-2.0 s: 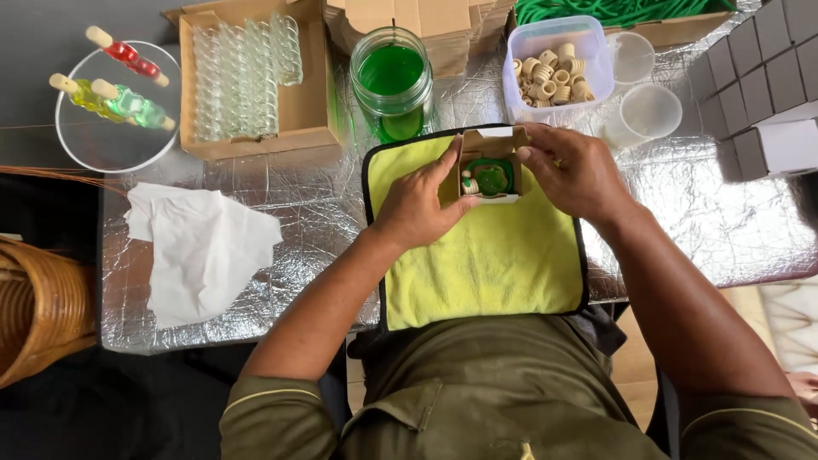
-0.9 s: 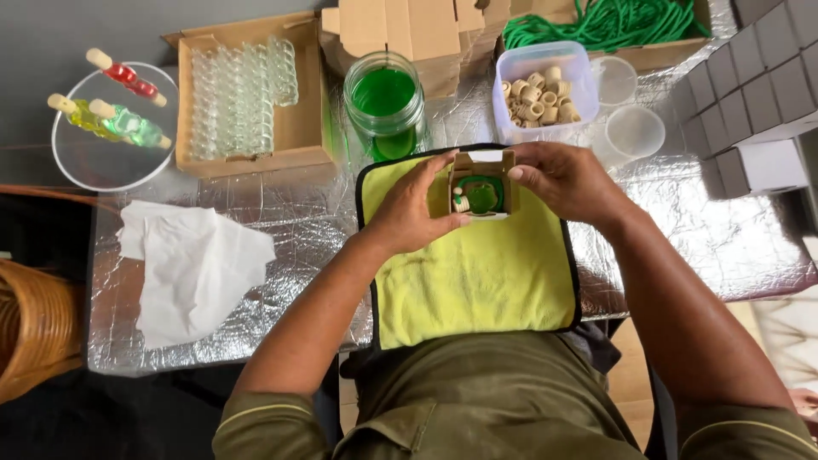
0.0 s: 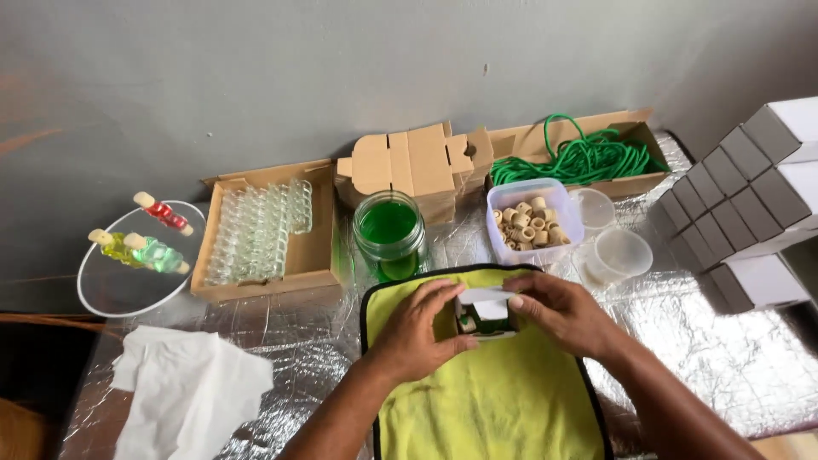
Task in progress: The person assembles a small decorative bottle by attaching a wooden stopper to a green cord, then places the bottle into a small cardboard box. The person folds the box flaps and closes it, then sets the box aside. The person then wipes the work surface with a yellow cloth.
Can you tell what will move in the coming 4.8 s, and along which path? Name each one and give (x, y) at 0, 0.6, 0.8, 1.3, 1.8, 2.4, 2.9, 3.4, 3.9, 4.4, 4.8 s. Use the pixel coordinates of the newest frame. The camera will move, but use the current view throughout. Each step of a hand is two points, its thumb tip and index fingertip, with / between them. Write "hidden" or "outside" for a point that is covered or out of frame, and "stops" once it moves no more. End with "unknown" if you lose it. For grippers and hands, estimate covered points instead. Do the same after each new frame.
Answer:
left hand: (476, 342)/(460, 282) (474, 345)/(459, 284) (473, 352)/(461, 284) (475, 348)/(458, 281) (473, 348)/(458, 283) (464, 322)/(464, 284) (467, 327)/(446, 302) (465, 326)/(452, 298) (463, 322)/(452, 289) stops
right hand: (515, 302)/(503, 297) (507, 319)/(499, 297) (504, 318)/(489, 306) (496, 332)/(486, 316) (497, 331)/(481, 315) (502, 337)/(480, 317) (504, 336)/(514, 294) (504, 342)/(512, 295) (513, 330)/(515, 285) (506, 335)/(504, 287) (498, 342)/(500, 285)

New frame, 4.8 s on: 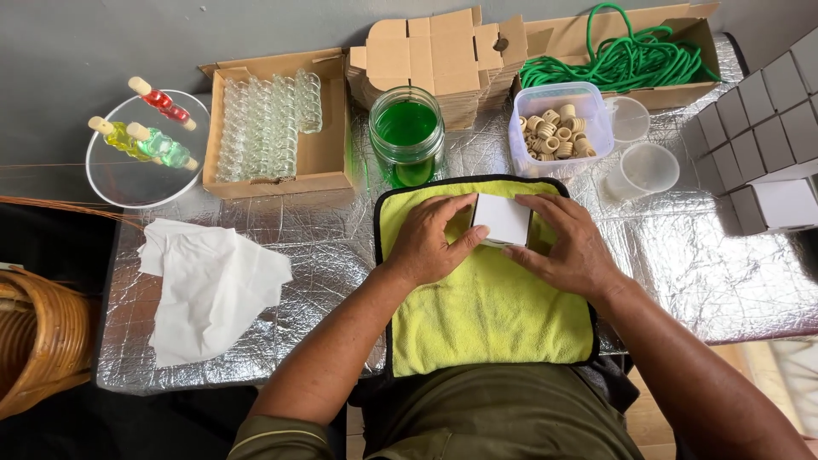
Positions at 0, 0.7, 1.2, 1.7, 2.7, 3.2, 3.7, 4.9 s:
small white cardboard box: (501, 221) (499, 236) (497, 244) (499, 227) (776, 207) (796, 200) stops
left hand: (484, 226)/(475, 194) (481, 240)/(474, 196) (492, 250)/(491, 222) (489, 245)/(473, 225) (490, 265)/(480, 251) (466, 250)/(459, 238) (353, 150)/(339, 151) (360, 156)/(355, 159)
right hand: (509, 250)/(518, 196) (500, 252)/(507, 194) (509, 253)/(506, 202) (500, 256)/(522, 201) (754, 225)/(786, 198) (787, 211)/(807, 186) (772, 218)/(800, 200) (546, 220)/(553, 201)

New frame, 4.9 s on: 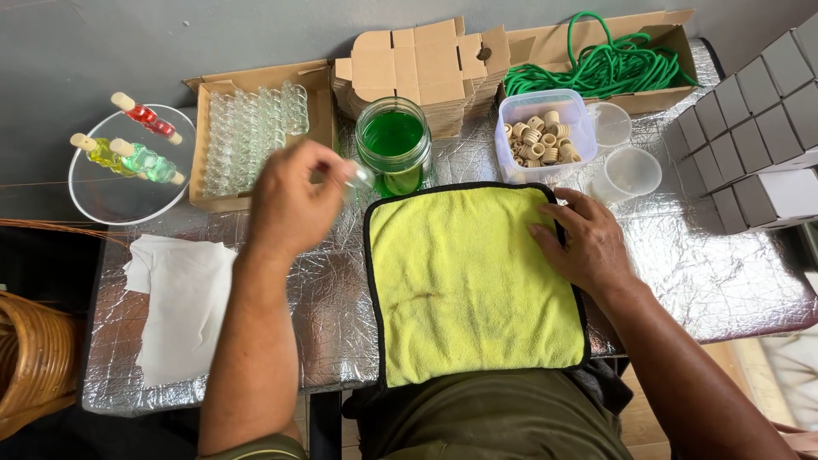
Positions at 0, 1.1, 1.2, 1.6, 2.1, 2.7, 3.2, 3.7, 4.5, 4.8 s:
yellow cloth with black trim: (476, 282) (471, 297) (471, 298) (475, 296) (483, 300) (487, 300) (486, 301) (488, 303) (494, 301) (487, 299)
left hand: (347, 168)/(341, 171) (486, 220)/(492, 209) (490, 220)/(487, 187) (475, 218)/(459, 223) (503, 229)/(481, 216) (483, 231)/(484, 215) (473, 217)/(494, 219) (489, 226)/(496, 226) (491, 229)/(491, 226) (479, 218)/(488, 220)
right hand: (534, 226)/(540, 207) (493, 232)/(489, 208) (494, 234)/(486, 221) (510, 220)/(500, 210) (505, 211)/(494, 211) (502, 217)/(495, 211) (506, 226)/(499, 222) (517, 218)/(510, 225) (517, 220)/(512, 229) (493, 230)/(495, 228)

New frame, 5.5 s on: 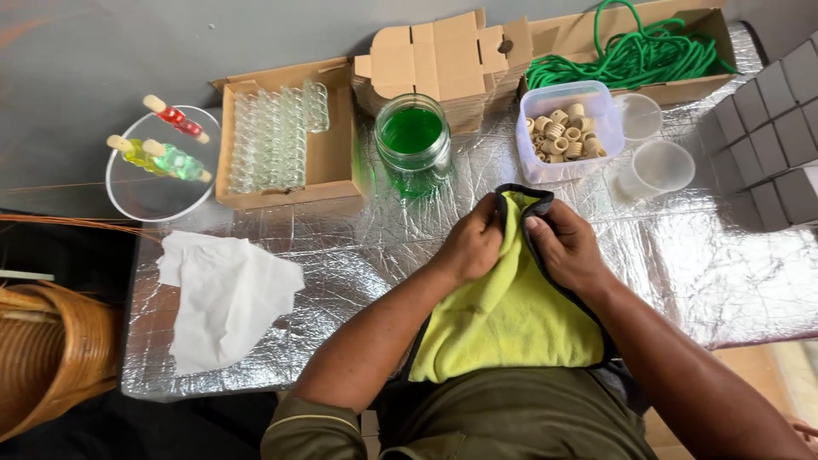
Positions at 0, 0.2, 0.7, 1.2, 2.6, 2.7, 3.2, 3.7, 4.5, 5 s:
yellow cloth with black trim: (509, 296) (508, 297) (503, 297) (513, 294) (511, 301) (512, 303) (511, 302) (510, 286) (514, 274) (516, 281)
left hand: (507, 222)/(519, 212) (509, 212)/(528, 208) (505, 209)/(519, 212) (519, 228)/(521, 220) (528, 240)/(525, 201) (528, 237)/(525, 200) (516, 223)/(524, 217) stops
right hand: (526, 219)/(523, 222) (535, 215)/(531, 223) (532, 214)/(525, 223) (552, 205)/(540, 217) (541, 203)/(528, 214) (545, 199)/(528, 213) (534, 212)/(514, 196) (538, 215)/(518, 201) (538, 215)/(520, 209) (545, 212)/(533, 222)

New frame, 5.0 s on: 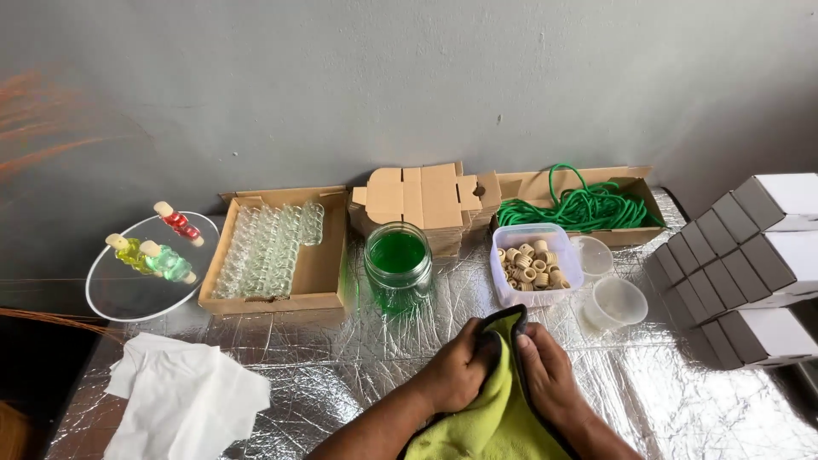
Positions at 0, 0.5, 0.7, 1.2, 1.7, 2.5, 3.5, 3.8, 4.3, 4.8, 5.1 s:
yellow cloth with black trim: (496, 409) (485, 417) (490, 413) (488, 422) (488, 430) stops
left hand: (495, 343)/(498, 338) (485, 324)/(504, 339) (489, 336)/(504, 337) (484, 325)/(494, 330) (491, 335)/(505, 331) (500, 341)/(508, 349) (495, 337)/(511, 341) (496, 339)/(511, 342) (488, 334)/(505, 332) stops

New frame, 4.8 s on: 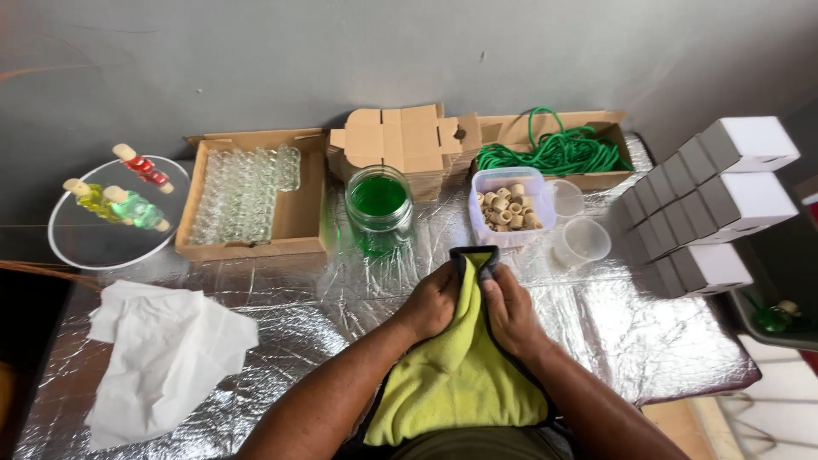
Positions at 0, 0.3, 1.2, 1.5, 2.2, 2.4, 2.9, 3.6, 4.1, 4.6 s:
yellow cloth with black trim: (460, 355) (462, 358) (464, 355) (464, 354) (465, 353) (464, 357) (463, 359) (467, 354) (466, 355) (463, 338)

